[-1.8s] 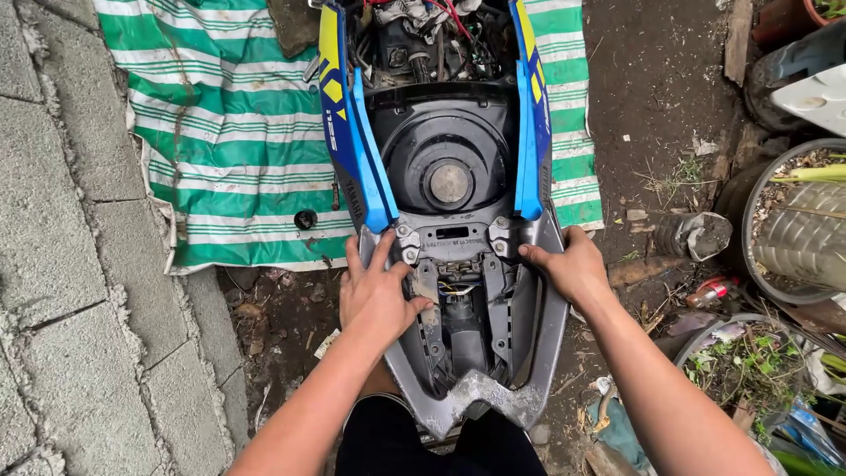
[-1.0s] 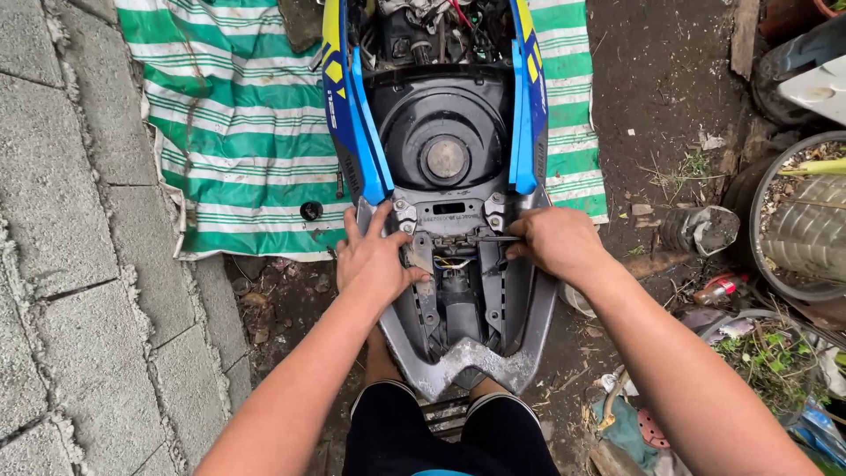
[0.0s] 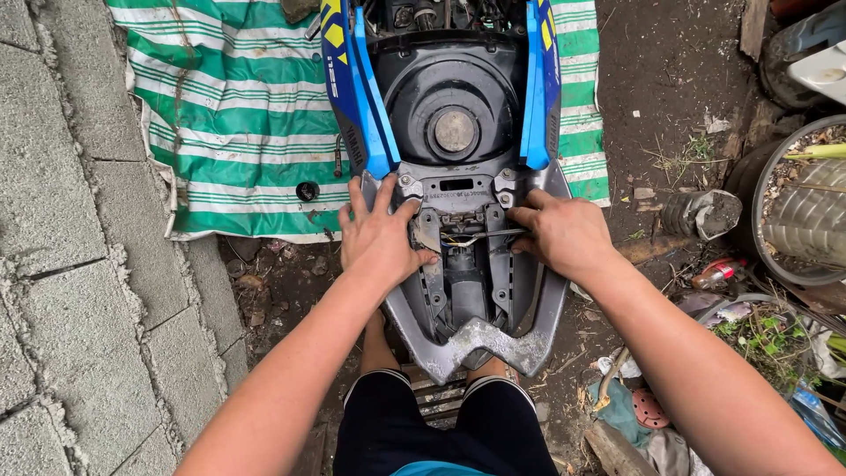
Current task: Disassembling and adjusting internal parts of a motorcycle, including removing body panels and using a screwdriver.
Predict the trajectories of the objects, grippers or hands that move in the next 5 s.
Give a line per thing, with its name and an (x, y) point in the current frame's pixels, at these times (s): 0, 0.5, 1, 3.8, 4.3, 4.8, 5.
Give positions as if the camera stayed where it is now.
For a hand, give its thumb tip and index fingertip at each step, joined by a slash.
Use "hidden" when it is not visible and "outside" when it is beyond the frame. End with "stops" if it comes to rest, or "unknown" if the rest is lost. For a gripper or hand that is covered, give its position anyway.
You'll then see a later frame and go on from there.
left hand: (433, 262)/(414, 212) (381, 339)/(441, 324) (384, 339)/(442, 316) (299, 195)/(303, 193) (305, 192)/(304, 198) (294, 213)/(299, 219) (283, 235)/(290, 242)

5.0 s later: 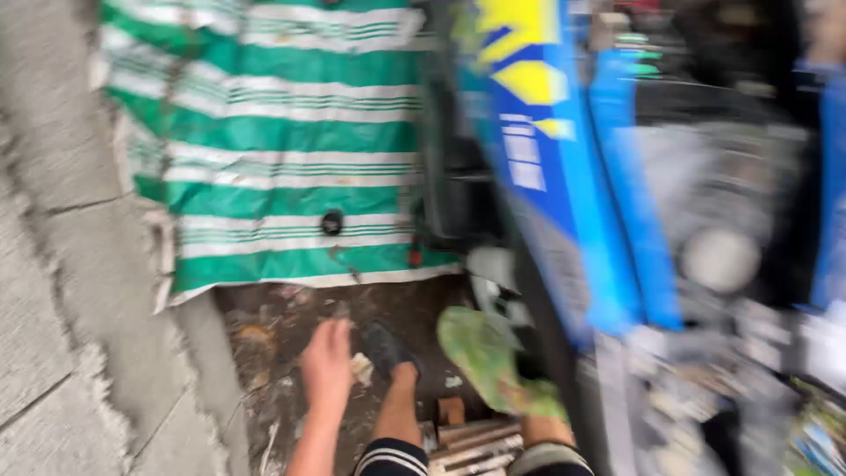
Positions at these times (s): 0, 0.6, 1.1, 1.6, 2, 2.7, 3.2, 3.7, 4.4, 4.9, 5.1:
left hand: (341, 326)/(347, 331) outside outside outside outside outside outside outside outside outside outside
right hand: (746, 346)/(748, 342) outside outside outside outside outside outside outside outside outside outside

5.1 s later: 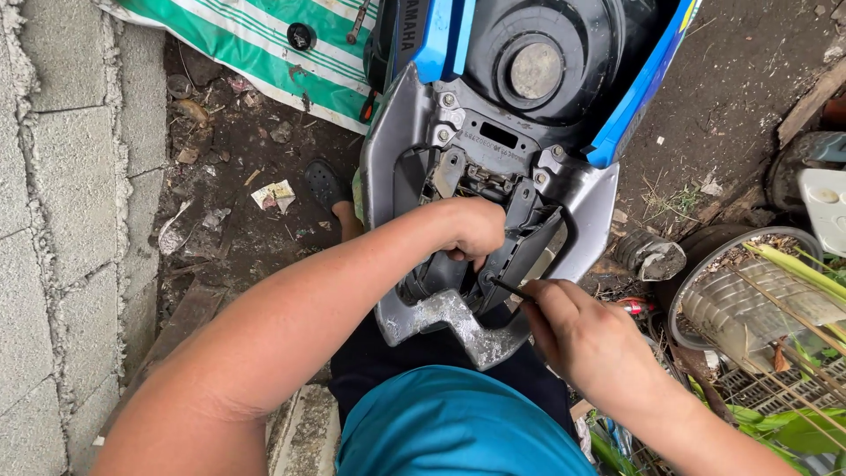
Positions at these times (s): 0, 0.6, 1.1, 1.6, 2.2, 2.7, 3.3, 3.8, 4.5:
left hand: (474, 242)/(472, 272) (476, 239)/(474, 262) (476, 240)/(478, 259) (478, 240)/(483, 252) (480, 241)/(489, 245) (480, 241)/(487, 241) (482, 241)/(480, 256) (485, 236)/(482, 249) (500, 245)/(492, 264)
right hand: (527, 309)/(527, 285) (532, 337)/(541, 305) (522, 329)/(573, 326) (535, 326)/(574, 309) (521, 325)/(544, 282) (539, 323)/(533, 282) (538, 323)/(530, 293) (524, 317)/(559, 325) (550, 312)/(556, 322)

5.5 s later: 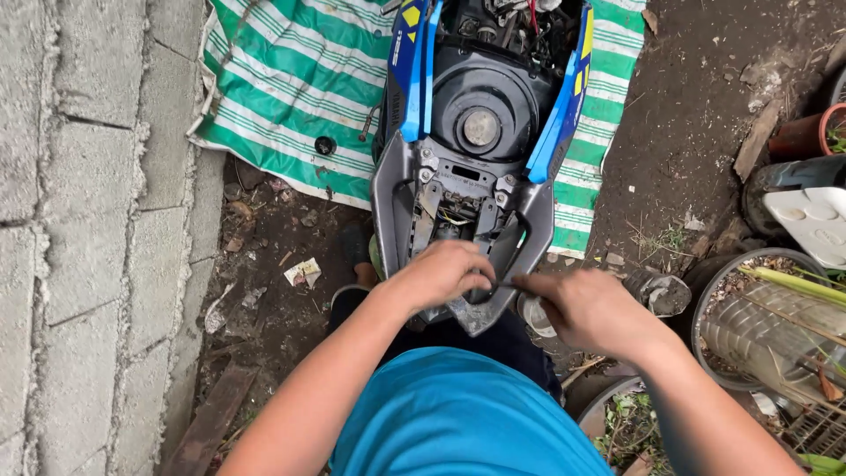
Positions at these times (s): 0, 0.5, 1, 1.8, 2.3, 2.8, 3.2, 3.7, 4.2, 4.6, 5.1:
black-handled screwdriver: (509, 284) (487, 328) (519, 319) (476, 266) (472, 265) (467, 264) (463, 263) (458, 262) (454, 283) (448, 281) (447, 264)
left hand: (491, 280)/(495, 278) (353, 238)/(358, 257) (407, 326)/(416, 310) (395, 270)/(393, 291) (397, 273)/(404, 278) (333, 250)/(350, 247) (414, 230)/(417, 224) (429, 227)/(431, 225) (424, 239)/(425, 235) (430, 250)/(427, 240) (407, 233)/(414, 225)
right hand: (552, 307)/(523, 293) (484, 348)/(480, 306) (518, 333)/(518, 293) (486, 287)/(470, 256) (474, 277)/(449, 259) (478, 271)/(453, 263) (477, 281)/(445, 252) (462, 274)/(442, 232) (459, 291)/(444, 242) (455, 293)/(438, 255) (456, 267)/(441, 254)

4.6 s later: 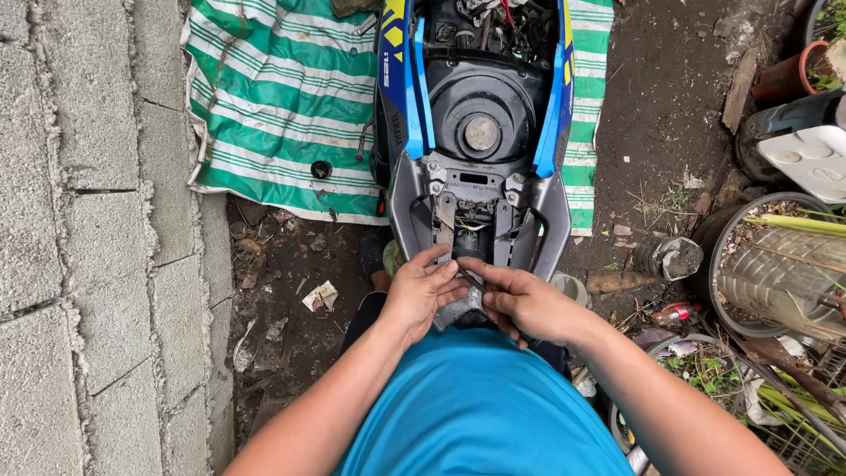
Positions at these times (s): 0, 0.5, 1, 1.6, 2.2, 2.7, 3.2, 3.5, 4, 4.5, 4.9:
black-handled screwdriver: (481, 288) (473, 271) hidden hidden hidden (452, 267) (459, 265) (461, 259) (453, 266) stops
left hand: (454, 260)/(448, 249) (430, 248)/(434, 237) (396, 259)/(428, 289) (434, 279)/(458, 285) (439, 274)/(455, 284) (435, 284)/(441, 281) (435, 283)/(447, 289) (432, 283)/(442, 291) (432, 283)/(444, 289) (428, 284)/(433, 287) (428, 279)/(417, 269)
right hand: (491, 299)/(465, 265) (484, 273)/(465, 261) (463, 264)/(470, 260) (460, 270)/(463, 270) (457, 269)/(448, 261) (452, 276)/(456, 262) (457, 274)/(475, 260) (454, 266)/(472, 257) (463, 273)/(469, 265) stops

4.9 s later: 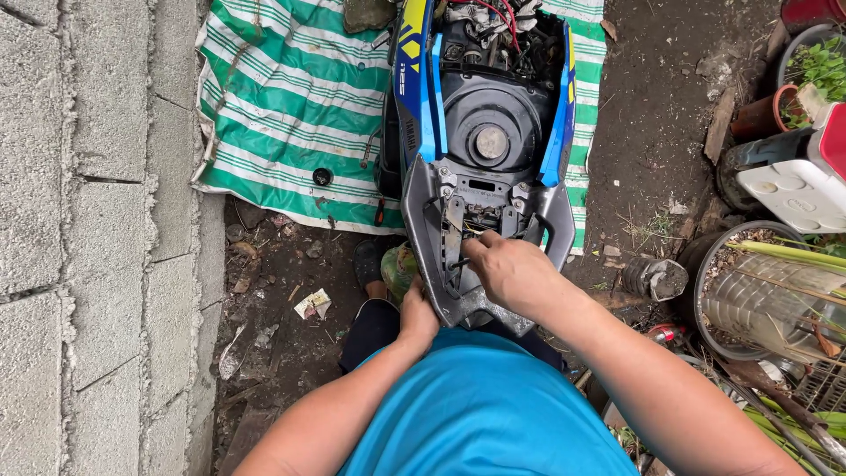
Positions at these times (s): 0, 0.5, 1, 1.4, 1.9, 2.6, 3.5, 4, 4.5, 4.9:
left hand: (432, 280)/(421, 271) (441, 253)/(418, 248) (439, 256)/(436, 264) (447, 256)/(436, 265) (443, 256)/(435, 267) (442, 245)/(435, 258) (442, 244)/(436, 254) (441, 245)/(439, 255) (396, 259)/(389, 257) (379, 255)/(379, 250)
right hand: (472, 265)/(476, 260) (466, 267)/(477, 260) (468, 276)/(474, 260) (471, 274)/(482, 261) (478, 265)/(485, 265) (473, 266)/(482, 274) (467, 279)/(477, 287) (474, 271)/(483, 282) (445, 270)/(450, 277) (449, 277)/(454, 275)

